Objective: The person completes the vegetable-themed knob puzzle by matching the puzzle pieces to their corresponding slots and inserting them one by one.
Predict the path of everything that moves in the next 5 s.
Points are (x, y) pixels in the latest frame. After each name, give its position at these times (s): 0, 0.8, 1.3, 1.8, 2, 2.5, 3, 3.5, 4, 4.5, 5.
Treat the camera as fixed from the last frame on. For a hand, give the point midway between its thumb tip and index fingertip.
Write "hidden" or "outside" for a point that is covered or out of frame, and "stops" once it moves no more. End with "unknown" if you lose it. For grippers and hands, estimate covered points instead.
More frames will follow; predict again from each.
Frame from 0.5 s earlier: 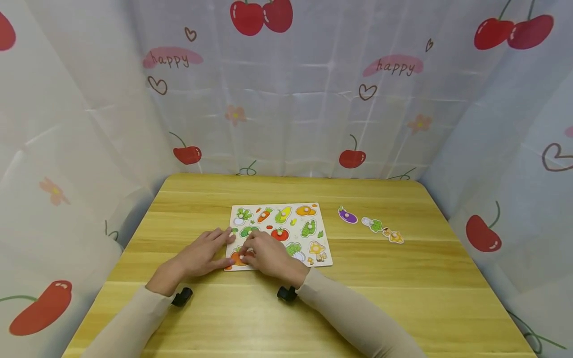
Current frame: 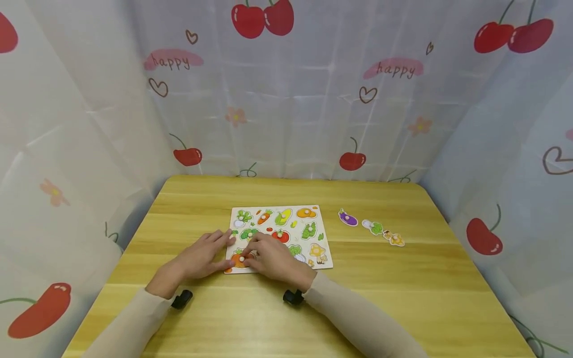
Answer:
purple eggplant puzzle piece: (348, 219) (348, 219) (348, 219) (348, 219) (348, 219) (347, 216) (344, 217) (344, 218) (337, 218) (318, 226) (296, 239)
right hand: (246, 259) (282, 240) (309, 228) (330, 219) (335, 218) (346, 216) (347, 218) (347, 218) (339, 218) (320, 227) (297, 240)

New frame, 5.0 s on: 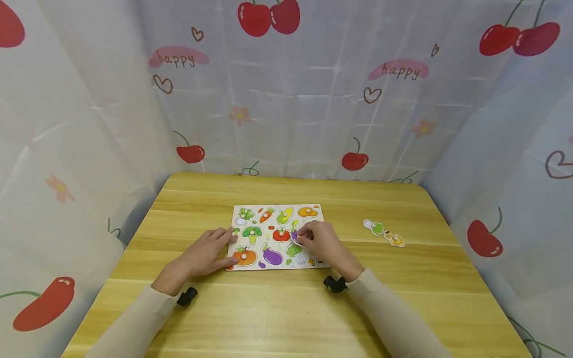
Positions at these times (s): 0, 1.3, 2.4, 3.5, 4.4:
purple eggplant puzzle piece: (298, 238) (272, 255) stops
right hand: (299, 239) (271, 256) (268, 256) (274, 257) (305, 246)

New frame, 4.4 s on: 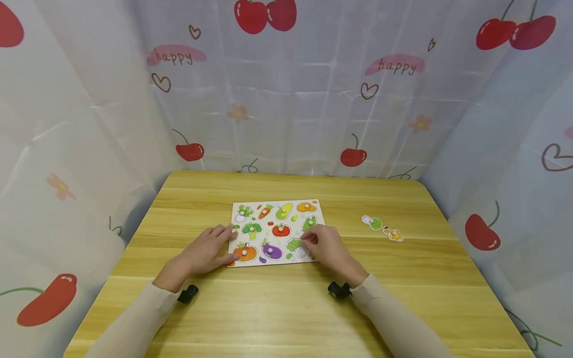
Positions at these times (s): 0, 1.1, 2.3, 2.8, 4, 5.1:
green and white cabbage puzzle piece: (372, 222) (372, 221) (350, 224) (348, 226) (344, 227) (326, 234)
right hand: (304, 242) (367, 222) (353, 226) (351, 226) (348, 228) (330, 234)

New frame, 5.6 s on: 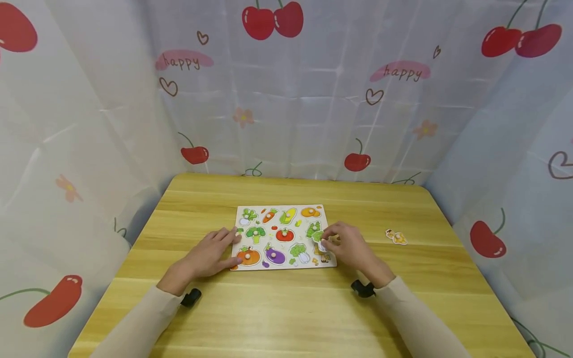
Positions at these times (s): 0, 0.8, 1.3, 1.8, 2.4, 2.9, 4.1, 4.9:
green and white cabbage puzzle piece: (321, 241) (306, 250) (301, 252) stops
right hand: (324, 242) (309, 250) (303, 253) (302, 253) (302, 254) (303, 254) (363, 239) (393, 238)

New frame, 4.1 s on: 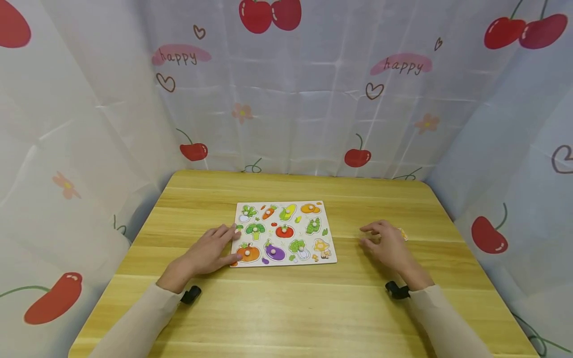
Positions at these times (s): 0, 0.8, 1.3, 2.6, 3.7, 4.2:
yellow-orange mushroom puzzle piece: (402, 234) (392, 232) (378, 233) (370, 234) (346, 239) (334, 244)
right hand: (363, 235) (393, 235) (381, 233) (373, 235) (348, 239) (336, 244)

